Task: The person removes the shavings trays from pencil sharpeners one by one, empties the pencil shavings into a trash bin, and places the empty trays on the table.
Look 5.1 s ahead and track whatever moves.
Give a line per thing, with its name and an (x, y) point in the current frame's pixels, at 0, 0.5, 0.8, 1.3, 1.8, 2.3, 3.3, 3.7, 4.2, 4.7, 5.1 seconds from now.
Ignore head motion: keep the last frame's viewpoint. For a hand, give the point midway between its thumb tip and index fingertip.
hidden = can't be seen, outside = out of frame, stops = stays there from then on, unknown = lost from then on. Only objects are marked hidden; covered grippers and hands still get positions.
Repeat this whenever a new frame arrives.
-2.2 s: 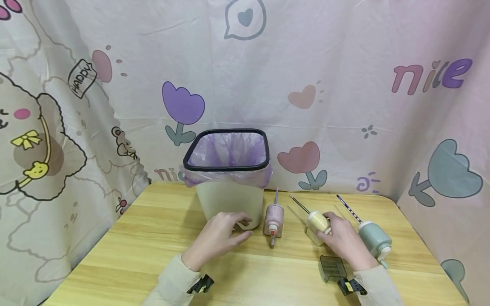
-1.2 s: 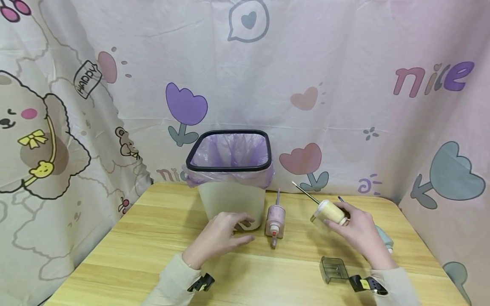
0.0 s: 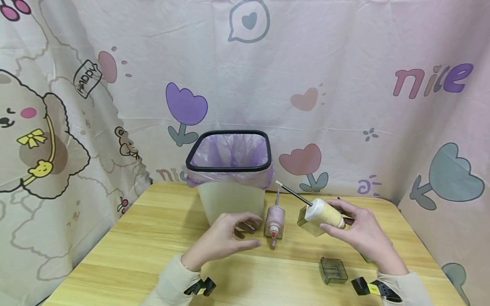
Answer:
yellow pencil sharpener with pencil: (323, 215) (311, 224) (304, 229) (295, 237) (291, 241) stops
clear yellowish shavings tray: (309, 224) (297, 233) (292, 240) (283, 249) (282, 254) stops
left hand: (257, 237) (261, 237) (265, 239) (270, 246) (271, 250) stops
right hand: (319, 215) (304, 225) (298, 231) (289, 239) (285, 244) stops

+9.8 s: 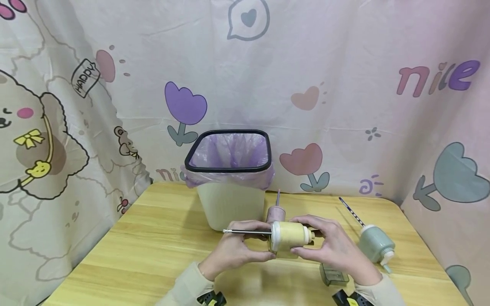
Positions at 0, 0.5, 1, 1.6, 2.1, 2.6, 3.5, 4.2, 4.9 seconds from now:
yellow pencil sharpener with pencil: (290, 236) (291, 236) (292, 236) (293, 236) (302, 230) (305, 229) (316, 222) (324, 219) (328, 220)
clear yellowish shavings tray: (279, 250) (280, 250) (279, 249) (275, 246) (275, 238) (275, 236) (274, 236) stops
left hand: (271, 247) (270, 247) (270, 247) (269, 246) (264, 241) (264, 241) (262, 239) stops
right hand: (286, 240) (287, 239) (288, 239) (290, 239) (299, 233) (302, 231) (312, 225) (321, 222) (327, 226)

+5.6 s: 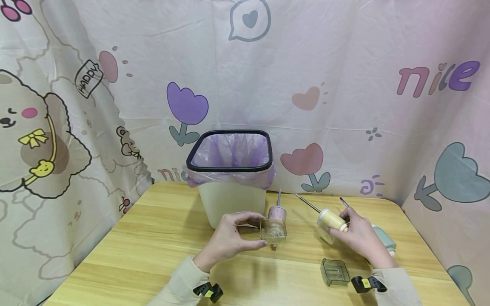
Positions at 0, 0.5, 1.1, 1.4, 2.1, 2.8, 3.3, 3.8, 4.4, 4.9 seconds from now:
clear yellowish shavings tray: hidden hidden hidden hidden (274, 231) (270, 229) (253, 219) (239, 203) (221, 179) (207, 164)
right hand: (331, 227) (332, 228) (333, 229) (332, 229) (333, 230) (331, 221) (318, 210) (299, 191) (279, 168) (267, 156)

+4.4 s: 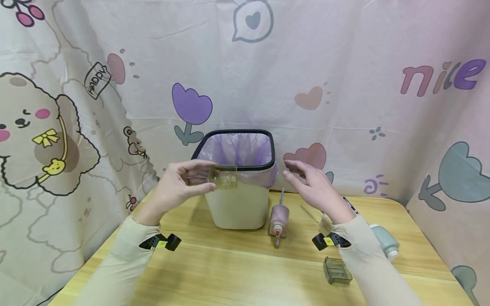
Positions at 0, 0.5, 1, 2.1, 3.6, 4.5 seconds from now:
clear yellowish shavings tray: (224, 178) (210, 163) (206, 155) (209, 147) stops
left hand: (210, 178) (197, 162) (193, 154) (198, 147) (207, 147) (209, 144)
right hand: (281, 167) (269, 155) stops

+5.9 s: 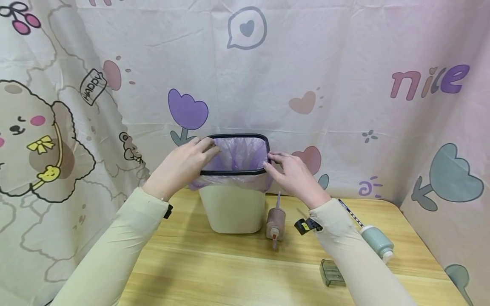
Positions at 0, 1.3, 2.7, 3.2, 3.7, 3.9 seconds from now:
clear yellowish shavings tray: hidden (208, 151) (231, 161) (246, 169) (260, 180) (267, 187)
left hand: (205, 152) (198, 151) (223, 166) (235, 172) (249, 186) (256, 193)
right hand: (261, 159) (276, 168) (305, 182) (313, 187) (321, 190) (323, 191)

